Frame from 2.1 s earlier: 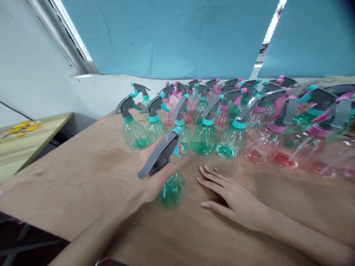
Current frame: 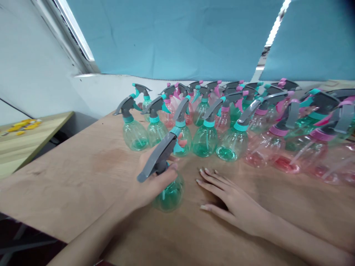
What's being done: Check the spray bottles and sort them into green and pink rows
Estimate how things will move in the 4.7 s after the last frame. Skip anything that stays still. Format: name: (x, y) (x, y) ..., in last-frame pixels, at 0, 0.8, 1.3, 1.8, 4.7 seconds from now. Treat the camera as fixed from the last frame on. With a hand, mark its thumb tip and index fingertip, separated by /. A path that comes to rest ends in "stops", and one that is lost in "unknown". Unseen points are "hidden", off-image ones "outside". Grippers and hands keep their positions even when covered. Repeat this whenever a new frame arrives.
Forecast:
left hand: (178, 164)/(182, 150) (175, 161)/(178, 162) (171, 166)/(176, 161) unknown

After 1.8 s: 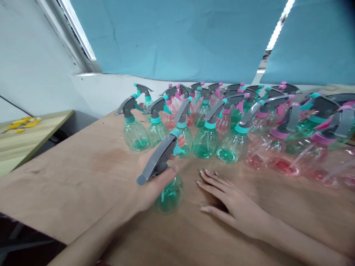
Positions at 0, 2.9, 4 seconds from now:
green spray bottle with grey trigger head: hidden (167, 182) (135, 190)

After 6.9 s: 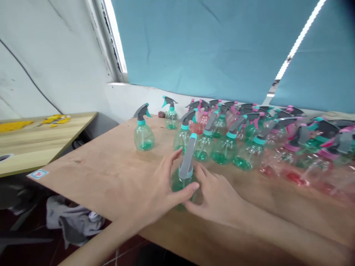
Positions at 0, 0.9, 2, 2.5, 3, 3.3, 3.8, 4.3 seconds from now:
green spray bottle with grey trigger head: (185, 178) (201, 183) hidden (196, 189) (200, 178) (202, 172) (201, 169) (202, 168)
left hand: (193, 182)/(180, 152) (210, 172)/(216, 155) unknown
right hand: (184, 196)/(186, 177) (219, 204)/(213, 178) (220, 201)/(213, 178) (220, 201)/(213, 179) (220, 200)/(213, 179) (220, 200)/(213, 179) (217, 196)/(209, 177) (216, 195)/(209, 176)

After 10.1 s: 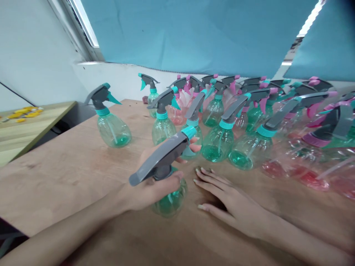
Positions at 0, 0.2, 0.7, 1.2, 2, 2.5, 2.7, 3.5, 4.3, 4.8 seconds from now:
green spray bottle with grey trigger head: (166, 180) (166, 180) (164, 178) (166, 175) (167, 175) (166, 175) (166, 175) (168, 177) (132, 168) (124, 143)
left hand: (184, 172)/(197, 151) (184, 172)/(194, 155) (180, 170)/(188, 157) (184, 163)/(187, 149) (185, 162)/(190, 145) (184, 162)/(189, 148) (183, 162)/(190, 151) (188, 163)/(191, 151) (130, 172)/(128, 153) (123, 142)/(124, 130)

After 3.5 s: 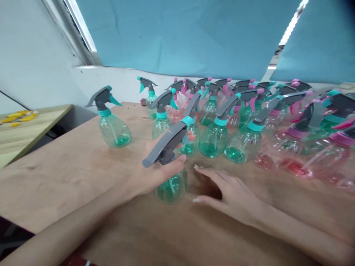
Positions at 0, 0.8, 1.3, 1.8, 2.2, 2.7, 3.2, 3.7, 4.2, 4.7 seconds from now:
green spray bottle with grey trigger head: (169, 169) (135, 163) (126, 141) (133, 133) (136, 129) (134, 128) (136, 124) stops
green spray bottle with grey trigger head: (163, 122) (163, 122) (163, 122) (161, 128) (162, 128) (161, 130) (157, 135) (162, 199) (208, 192) (216, 186)
left hand: (187, 155)/(189, 145) (134, 165)/(132, 149) (125, 139)/(126, 129) (133, 132)/(134, 120) (136, 128)/(134, 114) (134, 126)/(131, 112) (122, 152)/(120, 134) (185, 183)/(184, 153) (224, 177)/(233, 158) (237, 177)/(248, 156)
right hand: (197, 197)/(194, 170) (123, 187)/(138, 151) (139, 138)/(161, 116) (150, 129)/(169, 112) (152, 125)/(167, 110) (153, 126)/(165, 114) (148, 135)/(156, 122) (153, 216)/(161, 183) (227, 226)/(219, 179) (229, 213)/(219, 176)

